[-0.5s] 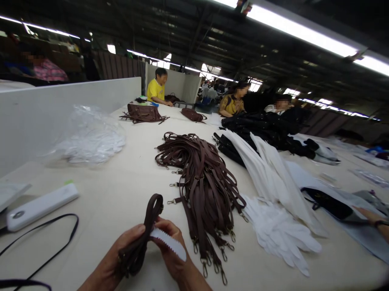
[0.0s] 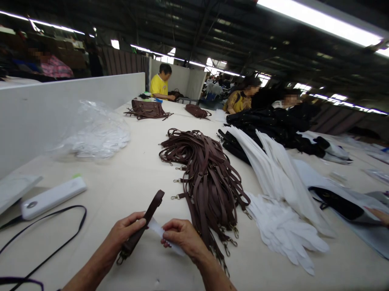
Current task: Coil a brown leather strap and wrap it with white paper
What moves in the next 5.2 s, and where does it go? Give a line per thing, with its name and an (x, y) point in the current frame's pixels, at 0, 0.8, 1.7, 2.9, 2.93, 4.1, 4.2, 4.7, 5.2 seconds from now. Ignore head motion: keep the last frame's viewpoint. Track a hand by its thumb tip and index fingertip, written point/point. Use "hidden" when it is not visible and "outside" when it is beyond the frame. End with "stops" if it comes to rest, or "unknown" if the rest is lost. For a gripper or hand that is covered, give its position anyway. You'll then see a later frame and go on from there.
brown leather strap: (140, 228) (148, 232) (153, 233) (148, 229) stops
white paper strip: (163, 234) (160, 234) (149, 239) (149, 230) (149, 230) (147, 230) stops
left hand: (145, 218)/(148, 215) (151, 224)/(144, 204) (143, 237)/(151, 228) (144, 234)/(148, 217) (144, 234)/(148, 217) (144, 235)/(149, 216) (144, 236)/(148, 216) (144, 234)/(145, 213) (142, 235)/(144, 222)
right hand: (164, 233)/(163, 229) (159, 230)/(155, 223) (159, 248)/(145, 240) (150, 226)/(151, 229) (149, 226)/(150, 229) (147, 221)/(148, 225) (148, 222)/(149, 222) stops

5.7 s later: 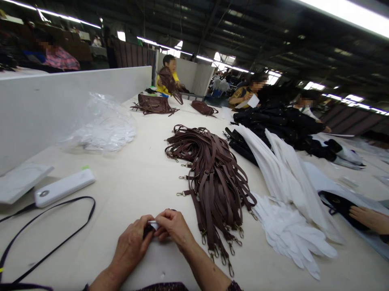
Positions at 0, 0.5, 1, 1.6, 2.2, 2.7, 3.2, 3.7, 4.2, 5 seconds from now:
brown leather strap: (151, 228) (152, 226) (152, 233) (151, 233) (151, 235) stops
left hand: (149, 229)/(151, 220) (151, 229)/(153, 220) (151, 224)/(153, 220) (148, 218)/(145, 218) (147, 222)/(144, 221) (148, 227)/(145, 224) (147, 226)/(147, 226) (149, 223)/(147, 221) (149, 223)/(146, 224) (147, 226)/(146, 220)
right hand: (156, 218)/(156, 221) (156, 223)/(157, 218) (154, 222)/(158, 218) (154, 221)/(157, 221) (154, 222)/(154, 224) stops

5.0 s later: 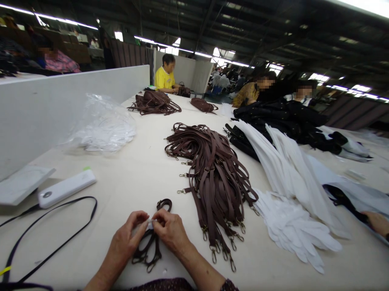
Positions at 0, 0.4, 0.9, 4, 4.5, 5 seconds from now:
brown leather strap: (151, 234) (157, 230) (161, 219) (140, 162) stops
white paper strip: (150, 223) (155, 220) (159, 217) (140, 157) stops
left hand: (148, 223)/(147, 218) (154, 230)/(156, 215) (155, 223)/(158, 213) unknown
right hand: (156, 222)/(152, 221) (158, 216)/(158, 218) (164, 214)/(164, 216) (213, 174)/(216, 158) unknown

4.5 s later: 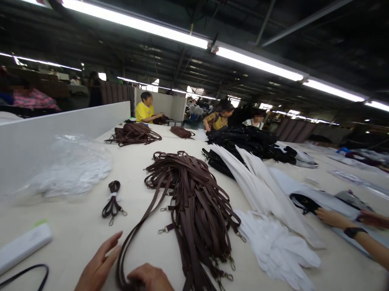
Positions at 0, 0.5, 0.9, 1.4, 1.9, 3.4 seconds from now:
brown leather strap: hidden (121, 242) (75, 285) (74, 275) (89, 262) (89, 290)
left hand: (118, 244)/(119, 233) (93, 273)/(110, 243) outside/(78, 266) outside/(55, 280) (89, 258)/(99, 240) outside/(99, 262)

